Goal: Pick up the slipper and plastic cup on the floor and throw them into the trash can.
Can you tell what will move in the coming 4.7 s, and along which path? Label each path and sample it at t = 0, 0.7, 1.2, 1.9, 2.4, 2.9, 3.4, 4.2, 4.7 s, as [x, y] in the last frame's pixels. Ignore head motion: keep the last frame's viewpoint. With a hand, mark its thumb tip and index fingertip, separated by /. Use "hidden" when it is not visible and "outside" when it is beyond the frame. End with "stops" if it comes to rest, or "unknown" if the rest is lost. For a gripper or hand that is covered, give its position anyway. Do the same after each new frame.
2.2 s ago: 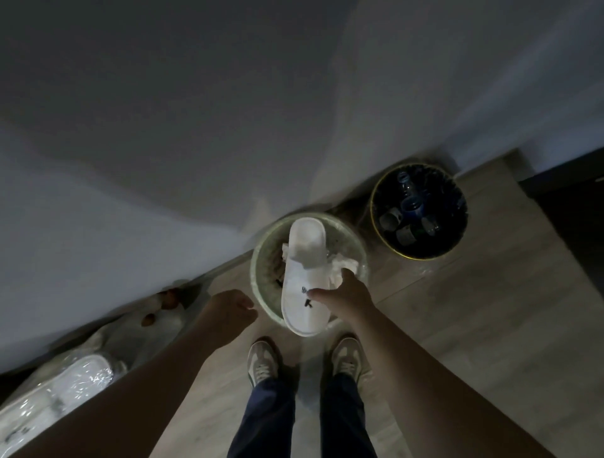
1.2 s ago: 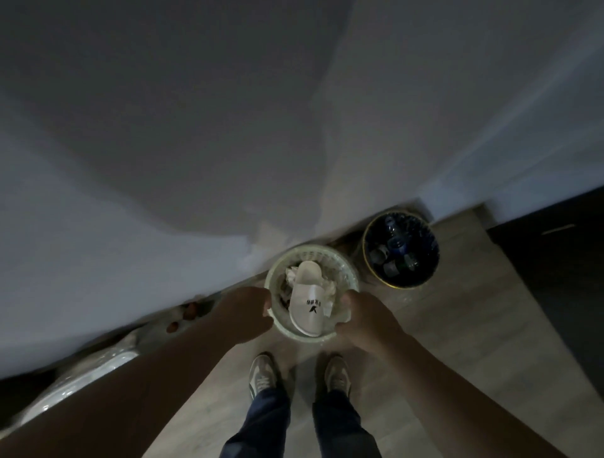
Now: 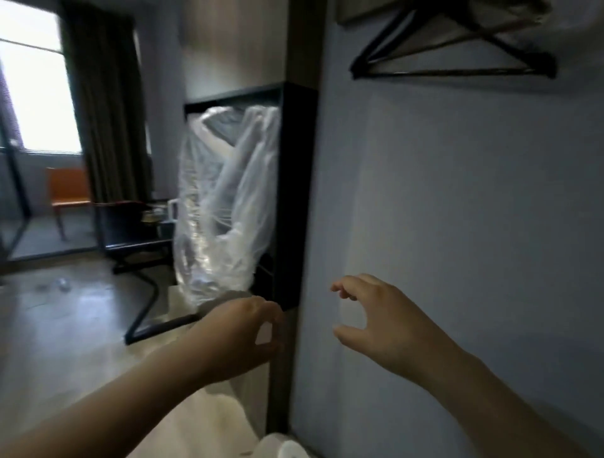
left hand: [290, 342]/[291, 319] outside outside outside outside outside outside outside outside
right hand: [328, 321]/[322, 279] outside [39, 224]/[35, 209] [3, 203]/[1, 194] [24, 194]/[21, 188] [20, 194]/[18, 190] [4, 190]/[5, 188] [11, 194]/[12, 194] [6, 204]/[9, 205]

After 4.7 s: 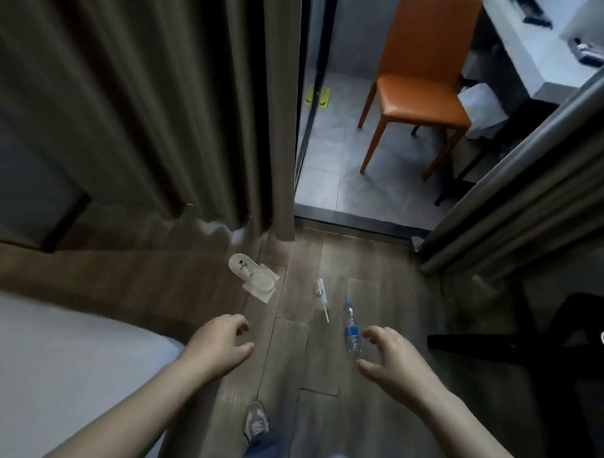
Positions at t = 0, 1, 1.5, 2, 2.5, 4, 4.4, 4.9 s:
white disposable slipper with tissue: [253, 275] [253, 275] [253, 275] [253, 273] [252, 271] [289, 272] [339, 251] [463, 277]
clear plastic cup with straw: [322, 296] [322, 296] [322, 296] [316, 295] [314, 296] [329, 304] [375, 305] [479, 400]
left hand: [255, 340]/[251, 326] [277, 289]/[269, 285] [270, 289]/[258, 282] [265, 283]/[250, 284] [265, 283]/[250, 280] [286, 284]/[281, 279] [331, 263]/[326, 255] [424, 290]/[422, 273]
right hand: [355, 357]/[358, 331] [320, 285]/[325, 278] [305, 289]/[310, 275] [305, 296]/[316, 276] [304, 297]/[314, 275] [319, 297]/[339, 284] [369, 288]/[397, 277] [472, 370]/[574, 401]

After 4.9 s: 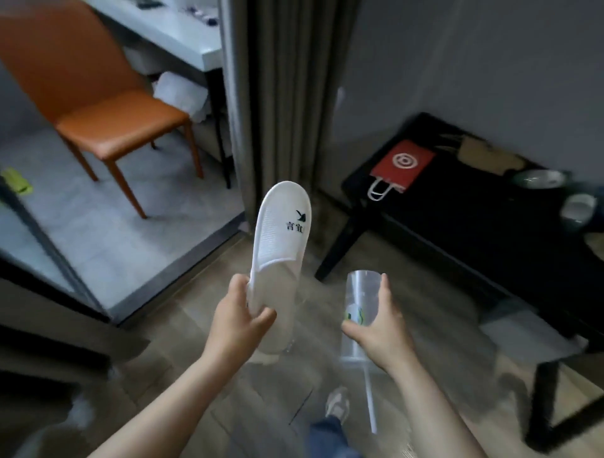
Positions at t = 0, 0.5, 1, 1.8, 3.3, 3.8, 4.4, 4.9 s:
white disposable slipper with tissue: [278, 264] outside hidden hidden hidden hidden hidden hidden
clear plastic cup with straw: [361, 316] outside hidden hidden hidden hidden hidden hidden
left hand: [267, 306]/[252, 297] outside unknown
right hand: [341, 319]/[386, 269] outside unknown

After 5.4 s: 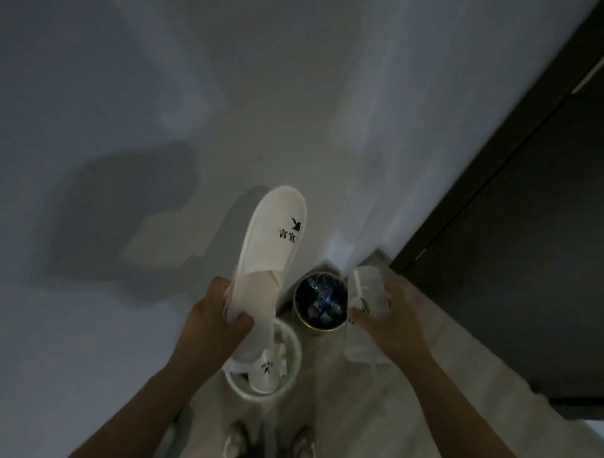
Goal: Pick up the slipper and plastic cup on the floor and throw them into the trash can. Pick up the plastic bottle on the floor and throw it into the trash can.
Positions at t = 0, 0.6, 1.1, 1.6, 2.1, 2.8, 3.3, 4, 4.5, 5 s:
white disposable slipper with tissue: [264, 272] [247, 350] [256, 349] [260, 349] [260, 341] [260, 341] [260, 341] hidden hidden hidden
clear plastic cup with straw: [367, 313] [307, 353] [296, 362] [287, 360] [275, 356] [278, 354] [278, 354] hidden hidden hidden
left hand: [249, 312]/[232, 296] [232, 364]/[227, 360] [244, 359]/[240, 359] [252, 357]/[242, 351] [259, 369]/[252, 371] [250, 357]/[247, 348] [256, 252]/[252, 245] unknown
right hand: [349, 309]/[377, 285] [295, 351]/[314, 332] [287, 360]/[303, 346] [277, 356]/[294, 350] [271, 365]/[277, 352] [280, 361]/[287, 348] [296, 256]/[297, 239] unknown

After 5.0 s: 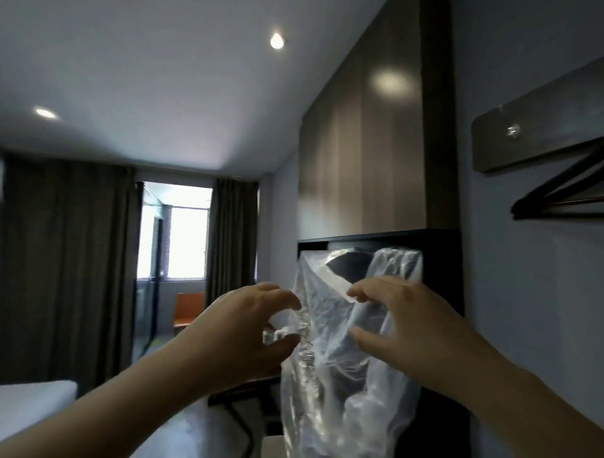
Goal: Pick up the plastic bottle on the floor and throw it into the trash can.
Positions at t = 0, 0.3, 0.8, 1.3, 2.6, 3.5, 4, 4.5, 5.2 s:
left hand: [309, 339]/[315, 305] [206, 331]/[214, 304] [193, 300]/[196, 286] [160, 297]/[163, 286] [164, 281]/[166, 276] [170, 280]/[171, 277] [175, 289]/[175, 287] [172, 307]/[172, 307] [165, 363]/[163, 365]
right hand: [344, 327]/[339, 289] [236, 321]/[234, 291] [213, 296]/[212, 277] [178, 293]/[178, 280] [173, 279]/[174, 273] [177, 278]/[178, 274] [183, 288]/[184, 284] [181, 305]/[183, 304] [182, 353]/[183, 354]

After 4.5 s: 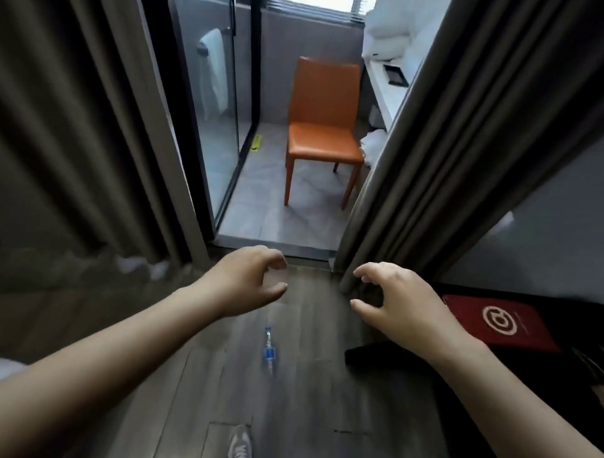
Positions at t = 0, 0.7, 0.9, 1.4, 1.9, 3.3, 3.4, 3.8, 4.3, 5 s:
clear plastic bottle with blue cap and label: [270, 351] [270, 351] [270, 351] [270, 351] [271, 343] [412, 199] [449, 201] outside outside outside
left hand: [288, 284]/[287, 266] [265, 333]/[260, 331] [268, 348]/[261, 347] [277, 358]/[267, 356] [278, 352]/[268, 351] [418, 224]/[409, 208] [452, 229]/[444, 210] outside outside outside
right hand: [349, 302]/[351, 272] [310, 326]/[312, 320] [309, 341]/[312, 334] [307, 360]/[310, 355] [304, 361]/[307, 357] [455, 245]/[464, 236] [497, 252]/[507, 243] outside outside outside

